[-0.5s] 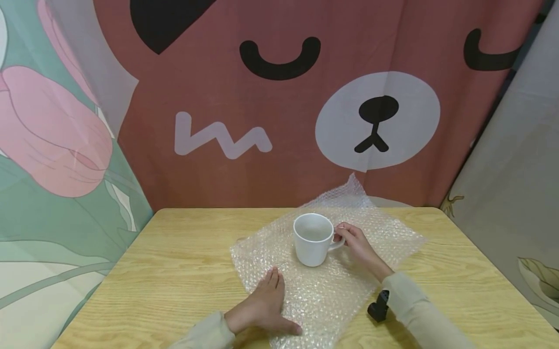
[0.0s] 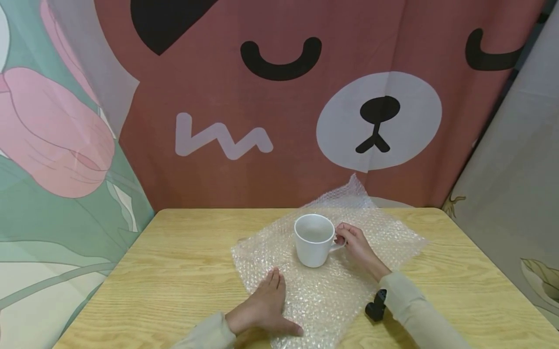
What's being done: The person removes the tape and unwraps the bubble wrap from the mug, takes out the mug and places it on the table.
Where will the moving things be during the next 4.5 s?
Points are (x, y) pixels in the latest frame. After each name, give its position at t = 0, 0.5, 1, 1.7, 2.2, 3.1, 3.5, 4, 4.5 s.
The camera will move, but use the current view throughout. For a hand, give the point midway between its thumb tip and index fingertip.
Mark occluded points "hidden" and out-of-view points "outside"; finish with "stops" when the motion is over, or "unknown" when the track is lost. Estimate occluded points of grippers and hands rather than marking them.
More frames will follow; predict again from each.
white ceramic mug: (314, 241) (314, 241) (312, 240) (314, 241) (323, 239) (342, 236) (352, 235) (361, 232) (377, 229)
clear bubble wrap sheet: (324, 269) (324, 269) (324, 269) (323, 269) (318, 268) (311, 264) (308, 262) stops
right hand: (339, 234) (339, 234) (338, 233) (343, 235) (351, 234) (372, 231) (383, 230) (392, 228) (410, 226)

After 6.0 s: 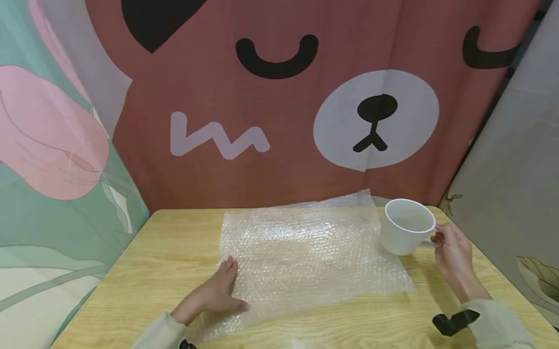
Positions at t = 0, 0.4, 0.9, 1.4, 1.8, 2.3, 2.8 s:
right hand: (441, 228) (443, 225) (444, 226) (440, 228) (438, 229) (437, 228) (430, 221)

